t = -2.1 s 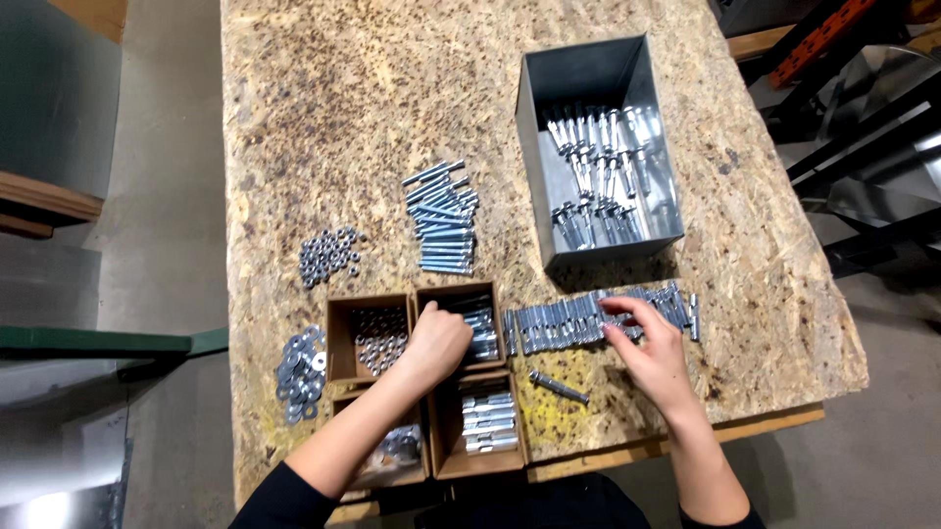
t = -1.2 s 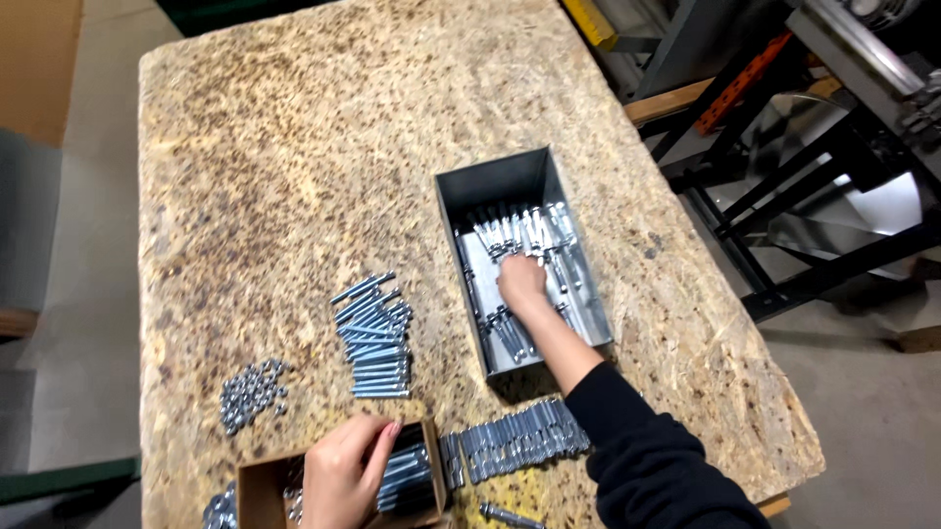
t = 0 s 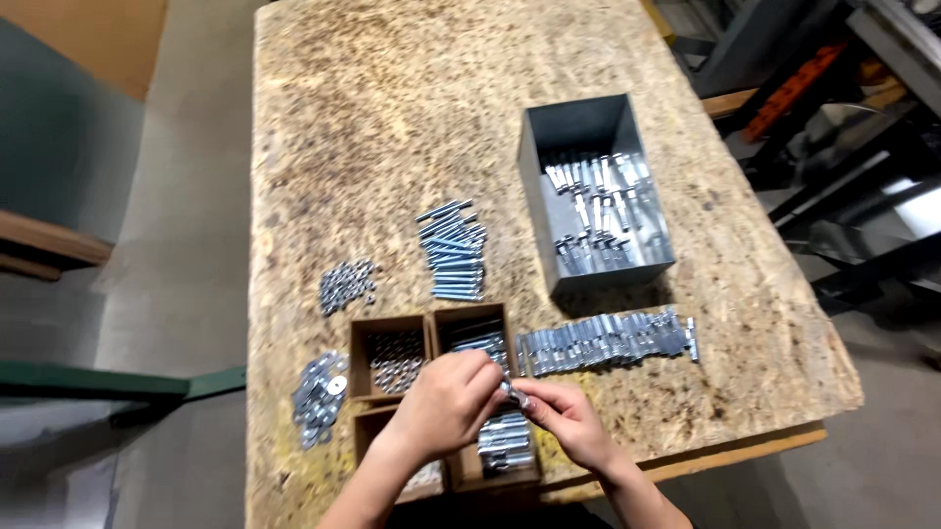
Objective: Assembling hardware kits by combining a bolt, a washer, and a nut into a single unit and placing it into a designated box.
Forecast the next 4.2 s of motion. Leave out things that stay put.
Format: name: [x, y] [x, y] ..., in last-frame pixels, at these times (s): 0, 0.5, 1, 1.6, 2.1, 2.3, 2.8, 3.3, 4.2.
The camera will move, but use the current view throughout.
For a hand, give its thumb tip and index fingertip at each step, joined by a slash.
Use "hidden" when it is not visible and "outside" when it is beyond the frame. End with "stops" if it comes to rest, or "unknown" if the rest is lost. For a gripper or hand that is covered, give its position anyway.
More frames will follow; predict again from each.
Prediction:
silver sleeve anchor bolt: [513, 392] [441, 459] [424, 463] [426, 450] [427, 424] [454, 385] [487, 362] [495, 357] [465, 407]
flat steel washer: hidden [432, 457] [418, 463] [421, 450] [418, 423] [445, 384] [478, 359] [486, 354] hidden
left hand: [508, 390]/[488, 390] [412, 459]/[416, 457] [391, 469]/[400, 437] [405, 435]/[390, 464] [368, 397]/[381, 425] [377, 363]/[376, 363] [395, 387]/[391, 396] [388, 381]/[382, 384] [411, 454]/[414, 418]
right hand: [524, 403]/[505, 389] [459, 463]/[443, 452] [444, 466]/[426, 462] [437, 457]/[424, 446] [435, 428]/[422, 419] [463, 393]/[447, 378] [495, 369]/[483, 359] [503, 365]/[491, 351] [475, 417]/[459, 402]

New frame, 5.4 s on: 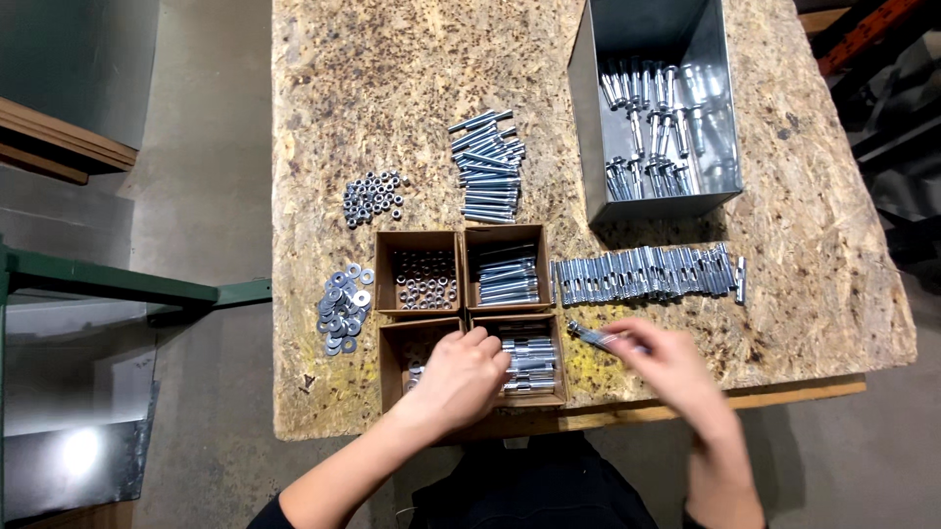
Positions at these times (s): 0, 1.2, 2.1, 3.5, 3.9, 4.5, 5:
silver sleeve anchor bolt: hidden hidden hidden [616, 298] [519, 340] [470, 360] [458, 331]
flat steel washer: hidden hidden hidden hidden hidden [463, 358] [451, 330]
left hand: [500, 373]/[495, 371] [442, 309]/[438, 321] [537, 186]/[538, 188] [579, 278]/[585, 249] [509, 329]/[490, 353] [453, 360]/[455, 355] [436, 309]/[435, 346]
right hand: [614, 349]/[602, 334] [511, 267]/[516, 271] [625, 135]/[641, 135] [623, 296]/[600, 298] [531, 352]/[516, 342] [484, 365]/[462, 363] [466, 342]/[451, 328]

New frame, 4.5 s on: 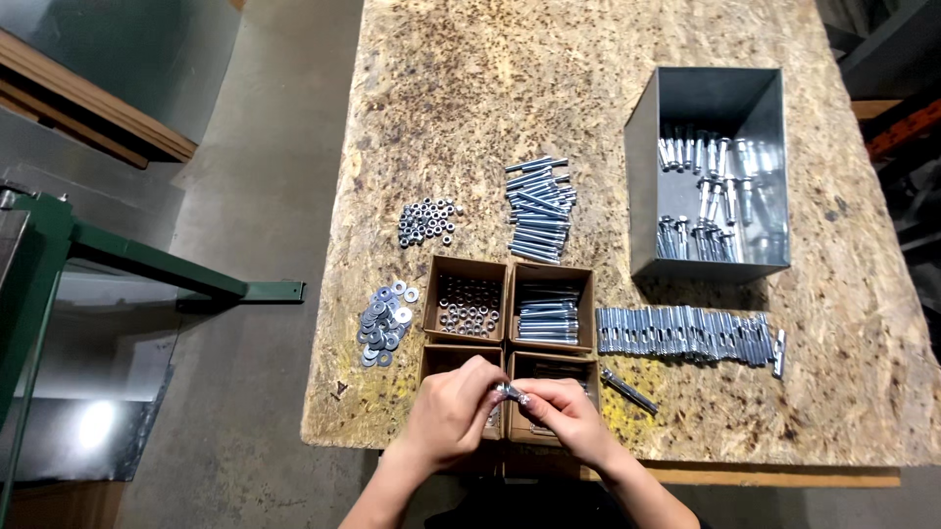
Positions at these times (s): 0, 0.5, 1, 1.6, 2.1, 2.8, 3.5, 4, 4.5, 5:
silver sleeve anchor bolt: [512, 392] [500, 363] [497, 307] [562, 298] [567, 299] [565, 304] [566, 308] [554, 324] [514, 342] [559, 357]
flat steel washer: [504, 389] [494, 360] [489, 304] [553, 292] [558, 294] [556, 298] [556, 303] [545, 318] [505, 339] hidden
left hand: [500, 390]/[500, 385] [484, 338]/[477, 373] [473, 284]/[472, 317] [457, 305]/[458, 318] [494, 334]/[481, 337] [481, 335]/[485, 339] [476, 336]/[479, 333] [492, 277]/[494, 280] [479, 348]/[480, 320] [457, 401]/[462, 399]
right hand: [521, 400]/[499, 394] [506, 374]/[492, 358] [507, 319]/[494, 301] [570, 308]/[561, 289] [574, 310]/[565, 292] [573, 316]/[565, 299] [575, 320]/[566, 302] [560, 333]/[549, 312] [521, 353]/[506, 332] [569, 365]/[559, 345]

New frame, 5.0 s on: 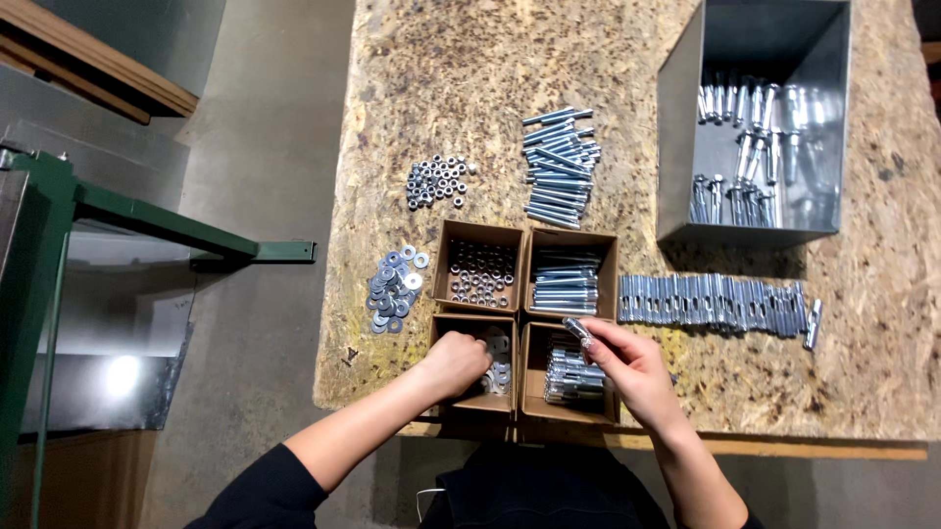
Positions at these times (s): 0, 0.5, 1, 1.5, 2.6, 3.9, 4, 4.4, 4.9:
silver sleeve anchor bolt: [579, 332] [591, 359] [707, 337] [671, 341] hidden hidden hidden hidden hidden
silver sleeve anchor bolt: hidden hidden hidden hidden hidden hidden hidden [735, 121] [841, 201]
left hand: [470, 369]/[474, 367] [565, 361]/[575, 342] [546, 367]/[544, 366] [559, 398]/[557, 400] [549, 281]/[553, 284] [627, 207]/[623, 203] [622, 208]/[618, 208] [625, 220]/[624, 214] [605, 262]/[605, 261]
right hand: [590, 341]/[579, 319] [585, 363]/[573, 333] [717, 352]/[712, 333] [682, 357]/[673, 336] [730, 311]/[735, 286] [675, 142]/[669, 141] [674, 149]/[670, 148] [728, 125]/[728, 113] [828, 213]/[857, 178]

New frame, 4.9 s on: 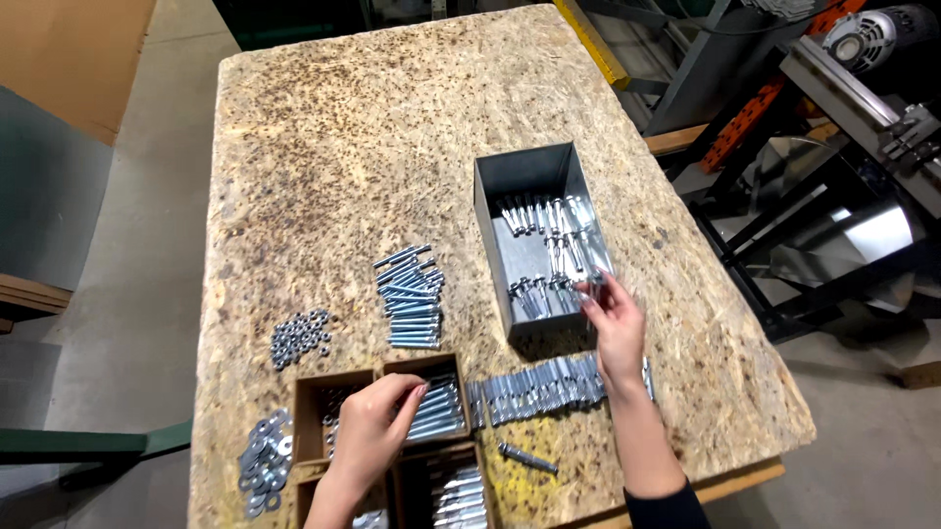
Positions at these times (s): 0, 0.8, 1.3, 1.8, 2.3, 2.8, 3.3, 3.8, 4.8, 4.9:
silver sleeve anchor bolt: [593, 288] [388, 492] [371, 490] [375, 500] [365, 484] [443, 416] [460, 413] [406, 456] [453, 473] [450, 481]
flat steel washer: hidden hidden [362, 487] [367, 497] [356, 485] [433, 410] [449, 408] [395, 454] hidden hidden
left hand: [421, 390]/[424, 388] [380, 477]/[371, 492] [347, 489]/[348, 484] [352, 497]/[351, 497] [342, 490]/[342, 480] [357, 435]/[364, 437] [366, 430]/[376, 427] [364, 491]/[373, 437] [350, 519]/[342, 528] [354, 494]/[352, 507]
right hand: [587, 300]/[598, 269] [392, 502]/[376, 485] [391, 495]/[372, 491] [386, 504]/[374, 495] [381, 493]/[369, 483] [450, 428]/[438, 411] [464, 425]/[457, 406] [416, 467]/[401, 449] [461, 487]/[449, 464] [456, 496]/[441, 468]

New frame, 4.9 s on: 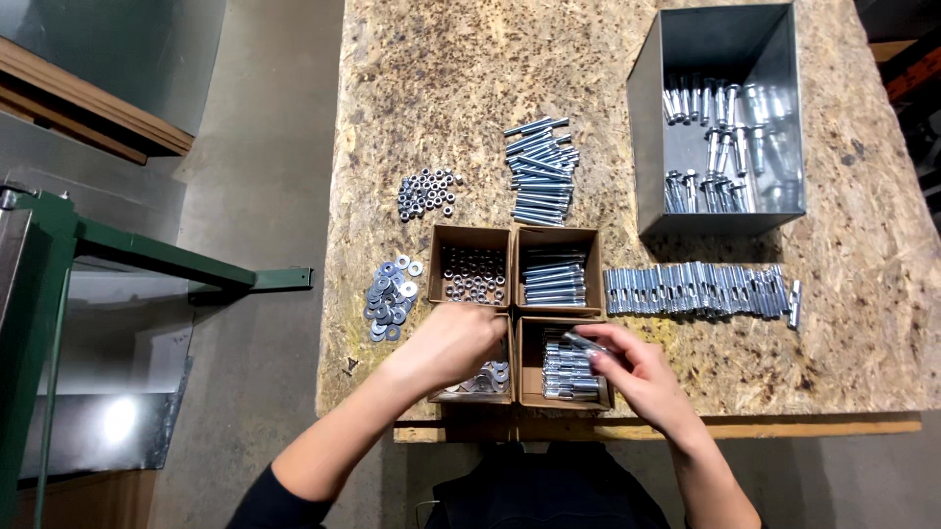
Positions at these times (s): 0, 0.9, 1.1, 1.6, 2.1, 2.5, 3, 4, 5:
silver sleeve anchor bolt: [585, 342] [679, 326] [662, 327] [609, 338] [582, 271] hidden hidden hidden hidden
left hand: [486, 334]/[483, 345] [544, 351]/[547, 348] [557, 346]/[558, 345] [587, 327]/[589, 324] [543, 274]/[547, 276] [542, 293]/[544, 296] [615, 236]/[595, 243] [584, 226]/[569, 241] [652, 268]/[652, 239]
right hand: [591, 356]/[576, 330] [690, 341]/[677, 335] [675, 343]/[663, 327] [600, 344]/[593, 311] [682, 295]/[680, 256] [713, 276]/[703, 253] [746, 206]/[740, 191] [642, 117]/[651, 109] [669, 294]/[654, 272]

